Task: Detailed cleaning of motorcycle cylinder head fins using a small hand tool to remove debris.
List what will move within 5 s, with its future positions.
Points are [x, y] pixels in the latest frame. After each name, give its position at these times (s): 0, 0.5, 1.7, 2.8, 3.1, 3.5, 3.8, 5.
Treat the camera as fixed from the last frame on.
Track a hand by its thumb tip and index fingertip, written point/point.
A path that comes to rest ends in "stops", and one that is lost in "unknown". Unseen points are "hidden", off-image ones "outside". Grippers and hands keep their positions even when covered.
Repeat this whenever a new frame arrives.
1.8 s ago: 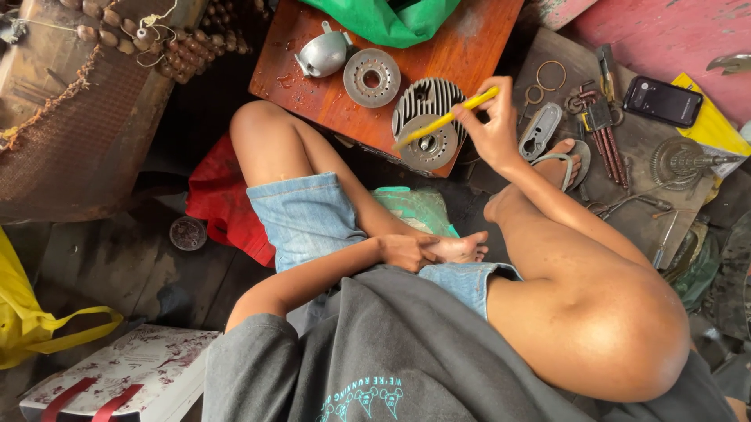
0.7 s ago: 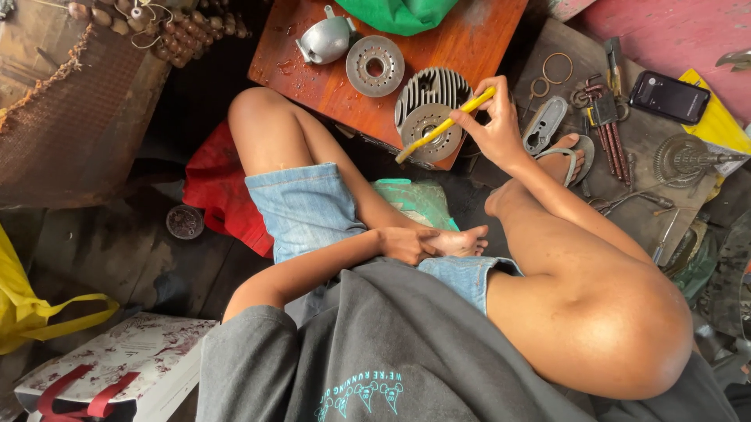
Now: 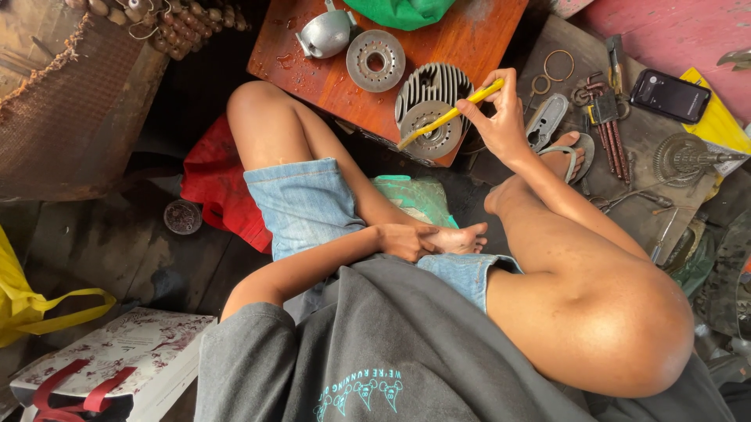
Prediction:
yellow-handled brush: [451, 115] [443, 124] [478, 91] [476, 97] [489, 89] [486, 93] [480, 90] [462, 97]
right hand: [456, 102]/[484, 81] [444, 112]/[475, 87] [483, 82]/[518, 68] [483, 85]/[515, 72] [497, 78]/[527, 67] [500, 76]/[531, 65] [482, 85]/[517, 67] [467, 88]/[498, 70]

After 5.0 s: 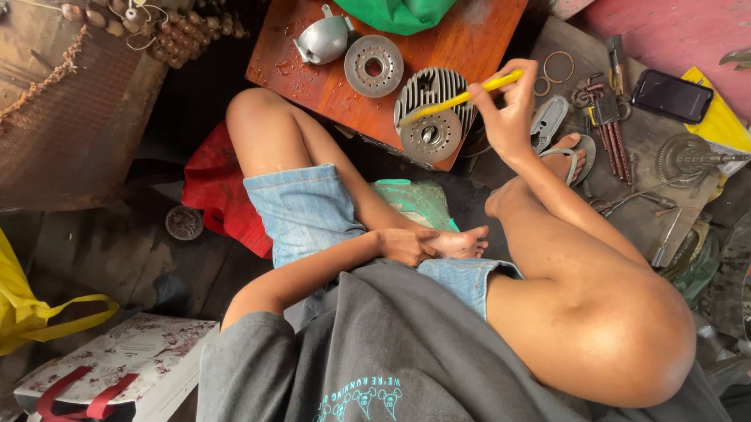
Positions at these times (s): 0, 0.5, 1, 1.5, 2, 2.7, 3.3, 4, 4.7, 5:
yellow-handled brush: [461, 98] [445, 122] [465, 100] [466, 105] [472, 101] [490, 85] [483, 97] [521, 94] [511, 98] [511, 99]
left hand: [467, 230]/[489, 237] [464, 230]/[485, 240] [465, 231]/[483, 237] [468, 236]/[489, 249] [439, 265]/[465, 281] [425, 291]/[451, 306] [472, 233]/[495, 240] [468, 230]/[486, 238] stops
right hand: [466, 89]/[497, 71] [452, 108]/[479, 83] [471, 92]/[503, 72] [472, 97]/[501, 77] [487, 85]/[516, 70] [509, 74]/[542, 62] [502, 75]/[531, 65] [537, 73]/[565, 64] [522, 78]/[550, 70] [522, 81]/[549, 74]

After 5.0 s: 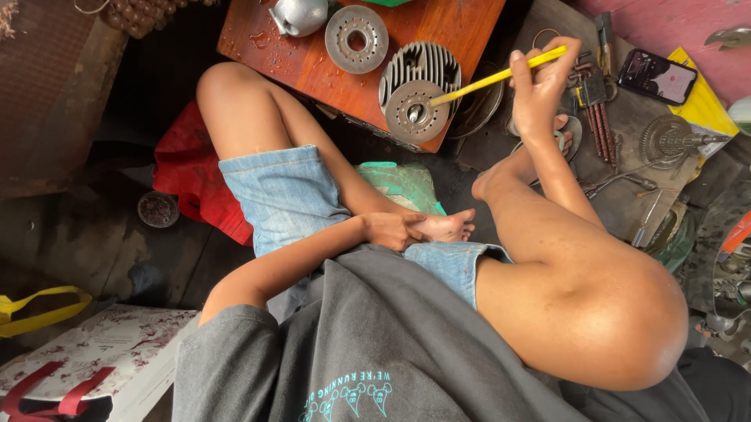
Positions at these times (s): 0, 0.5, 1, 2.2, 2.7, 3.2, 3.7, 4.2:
yellow-handled brush: [498, 76] [471, 103] [494, 98] [498, 89] [499, 97] [498, 86] [484, 97] [485, 102]
right hand: [510, 56]/[537, 49] [487, 74]/[512, 63] [495, 82]/[522, 69] [510, 73]/[536, 67] [514, 72]/[536, 62] [511, 64]/[534, 57] [498, 72]/[522, 62] [502, 75]/[524, 67]

